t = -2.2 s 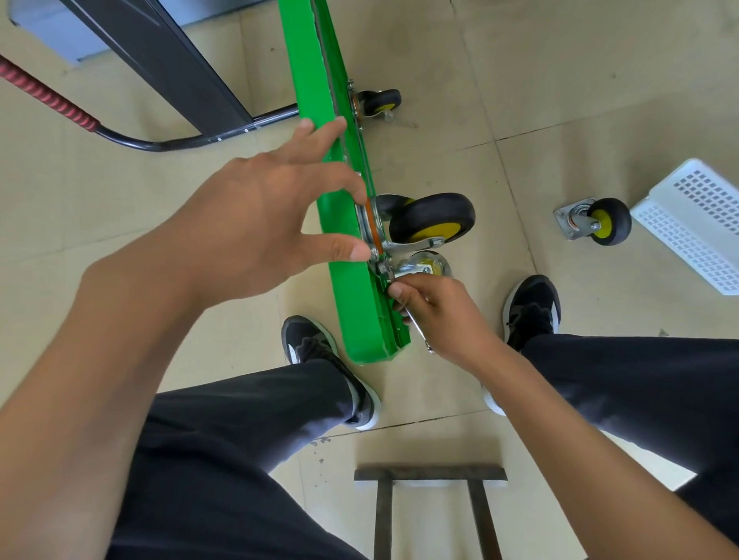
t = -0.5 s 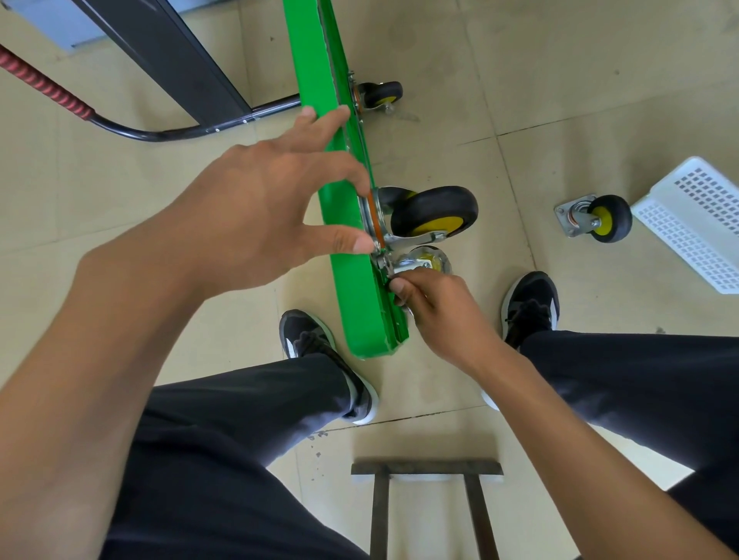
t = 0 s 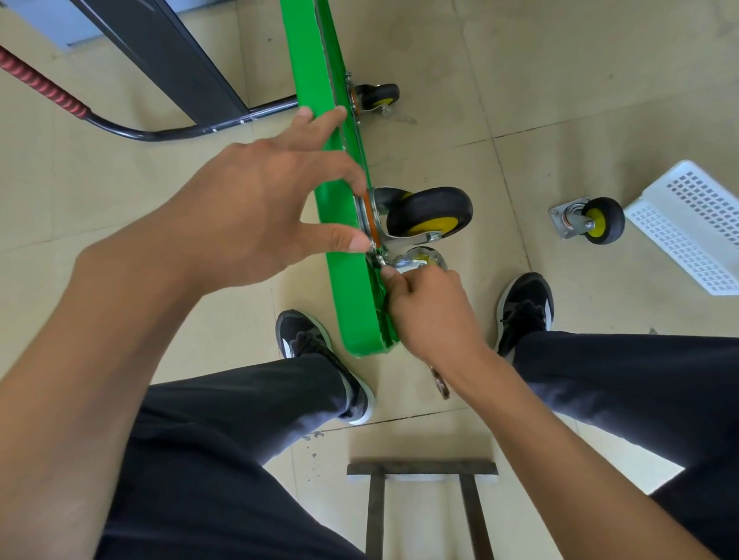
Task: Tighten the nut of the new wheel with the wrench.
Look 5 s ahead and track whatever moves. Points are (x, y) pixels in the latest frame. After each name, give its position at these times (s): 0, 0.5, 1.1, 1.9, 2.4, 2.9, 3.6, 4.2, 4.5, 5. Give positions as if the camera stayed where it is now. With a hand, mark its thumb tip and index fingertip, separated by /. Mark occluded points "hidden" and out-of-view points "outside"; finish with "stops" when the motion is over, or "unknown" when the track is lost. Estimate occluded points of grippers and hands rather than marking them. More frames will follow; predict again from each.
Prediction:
silver open-end wrench: (413, 327) (425, 308) (403, 301) (417, 297) (396, 296) (409, 330) (431, 295) (407, 292) (406, 289) (411, 327)
right hand: (386, 264)/(403, 313) (404, 273)/(399, 300) (389, 273)/(393, 301) (402, 276)/(398, 305) (389, 273)/(390, 298) (384, 264)/(377, 303) (409, 284)/(400, 286) (396, 280)/(387, 267) (395, 277)/(384, 270) (388, 274)/(393, 307)

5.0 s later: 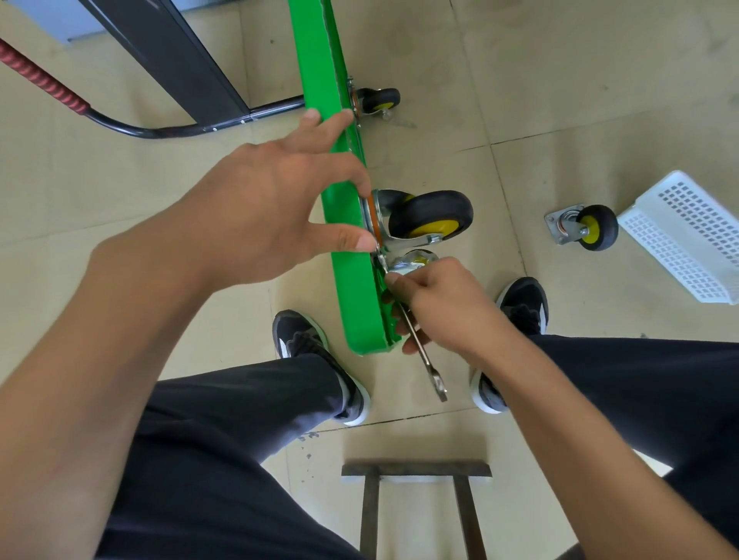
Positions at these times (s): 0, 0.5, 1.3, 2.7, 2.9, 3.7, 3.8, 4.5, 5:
silver open-end wrench: (411, 328) (426, 298) (402, 293) (402, 307) (398, 299) (429, 307) (418, 303) (409, 325) (427, 328)
right hand: (390, 275)/(393, 308) (409, 287)/(400, 293) (392, 280)/(384, 290) (389, 280)/(392, 298) (389, 275)/(391, 297) (408, 277)/(408, 301) (399, 280)/(404, 302) (383, 272)/(398, 310) (396, 277)/(399, 316)

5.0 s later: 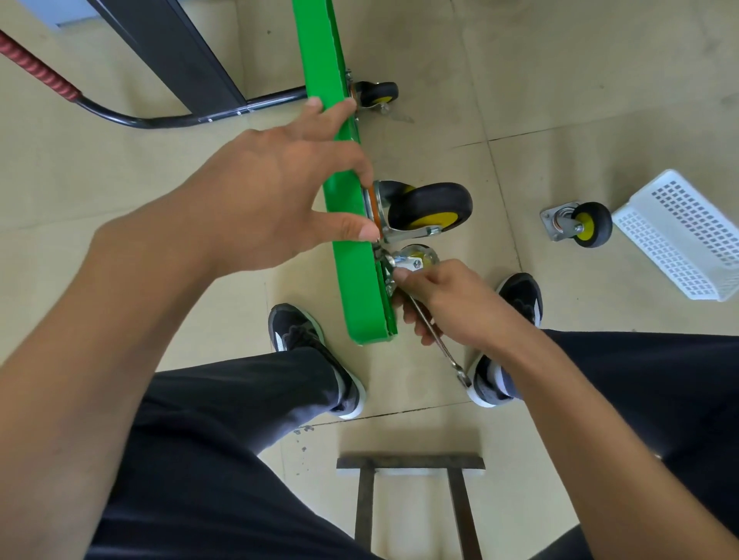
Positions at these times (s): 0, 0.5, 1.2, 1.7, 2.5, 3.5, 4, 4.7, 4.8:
silver open-end wrench: (425, 320) (404, 299) (399, 290) (395, 306) (404, 324) (400, 306) (397, 296) (442, 329) (448, 324)
right hand: (395, 269)/(397, 308) (388, 272)/(385, 282) (387, 269)/(382, 278) (384, 274)/(387, 296) (382, 257)/(391, 296) (387, 269)/(390, 294) (387, 269)/(391, 294) (416, 275)/(408, 312) (431, 276)/(416, 306)

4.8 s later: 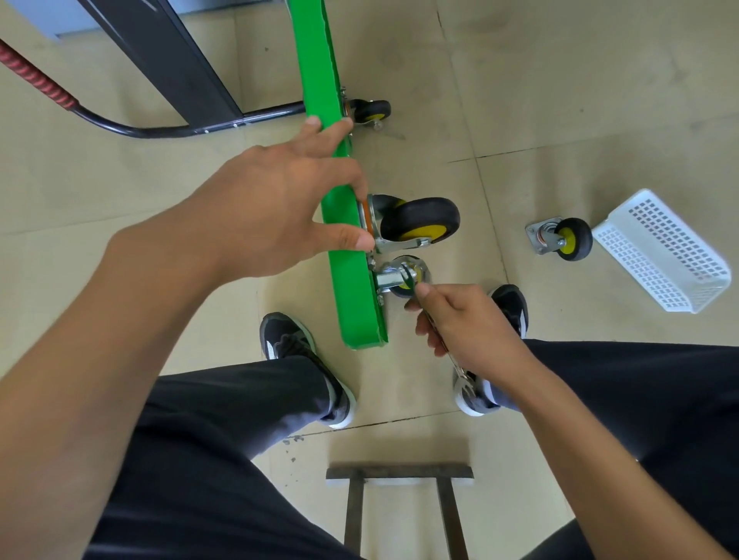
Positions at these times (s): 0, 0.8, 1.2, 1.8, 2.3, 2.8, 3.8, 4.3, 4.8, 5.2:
silver open-end wrench: (438, 331) (499, 246) (483, 166) (420, 97) (398, 87) (393, 107) (371, 134) (416, 81) (384, 103) (382, 96)
left hand: (374, 242)/(363, 203) (373, 242)/(364, 204) (363, 231)/(354, 152) (365, 223)/(357, 128) (361, 222)/(356, 134) (362, 223)/(359, 136) (360, 230)/(337, 124) stops
right hand: (421, 285)/(407, 314) (453, 267)/(429, 234) (434, 164)/(420, 173) (384, 123)/(390, 100) (371, 124)/(379, 100) (363, 140)/(370, 125) (358, 127)/(364, 139) (399, 92)/(399, 96) (365, 124)/(371, 121) (363, 118)/(368, 113)

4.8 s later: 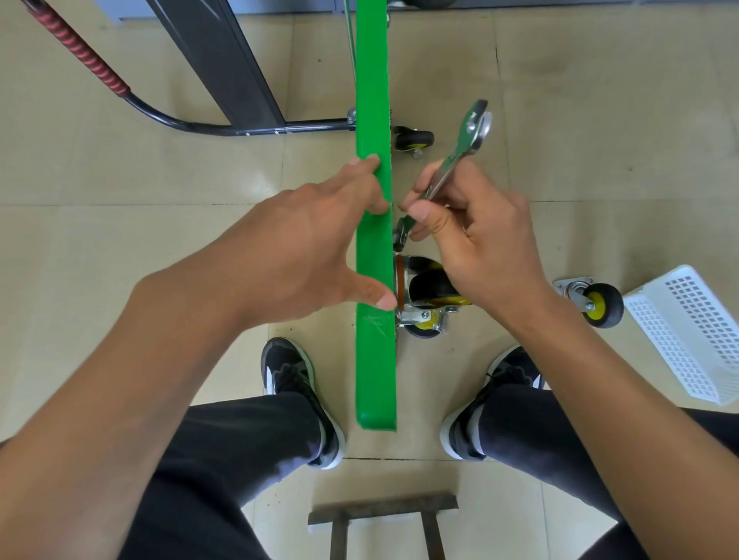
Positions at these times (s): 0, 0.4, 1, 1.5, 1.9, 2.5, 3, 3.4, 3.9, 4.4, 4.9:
silver open-end wrench: (440, 177) (440, 172) (432, 161) (433, 153) (423, 199) (454, 187) (444, 201) (434, 189) (420, 182) (455, 172) (463, 182)
left hand: (396, 305)/(387, 179) (394, 301)/(385, 181) (396, 303)/(388, 180) (394, 306)/(386, 180) (395, 304)/(388, 179) (397, 305)/(389, 178) (394, 305)/(387, 201) (395, 302)/(385, 185) stops
right hand: (417, 195)/(423, 190) (416, 190)/(421, 185) (412, 186)/(416, 182) (417, 160)/(420, 173) (413, 190)/(412, 196) (432, 203)/(430, 190) (423, 210)/(418, 204) (417, 208)/(417, 202) (409, 174)/(406, 187) (447, 168)/(440, 180) (439, 194)/(434, 191)

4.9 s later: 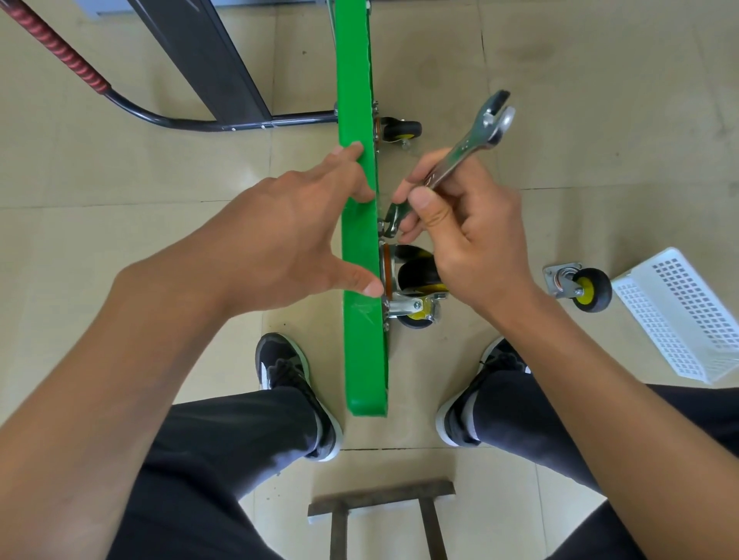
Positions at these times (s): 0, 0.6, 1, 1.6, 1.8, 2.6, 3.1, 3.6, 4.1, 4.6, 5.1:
silver open-end wrench: (445, 167) (411, 171) (412, 194) (431, 144) (422, 153) (409, 165) (396, 174) (400, 217) (414, 162) (404, 162) (404, 175)
left hand: (380, 291)/(367, 169) (381, 292)/(368, 171) (382, 293)/(371, 171) (383, 289)/(370, 168) (383, 284)/(374, 178) (384, 276)/(371, 196) (383, 274)/(370, 194) (384, 275)/(369, 196) (382, 271)/(369, 189) (383, 237)/(369, 188) (382, 234)/(366, 187)
right hand: (421, 180)/(416, 178) (396, 188)/(394, 191) (410, 184)/(399, 201) (413, 153)/(415, 166) (410, 165)/(407, 174) (398, 182)/(395, 187) (386, 184)/(386, 198) (391, 217)/(392, 226) (403, 175)/(401, 184) (392, 178)/(393, 187) (391, 187)/(391, 198)

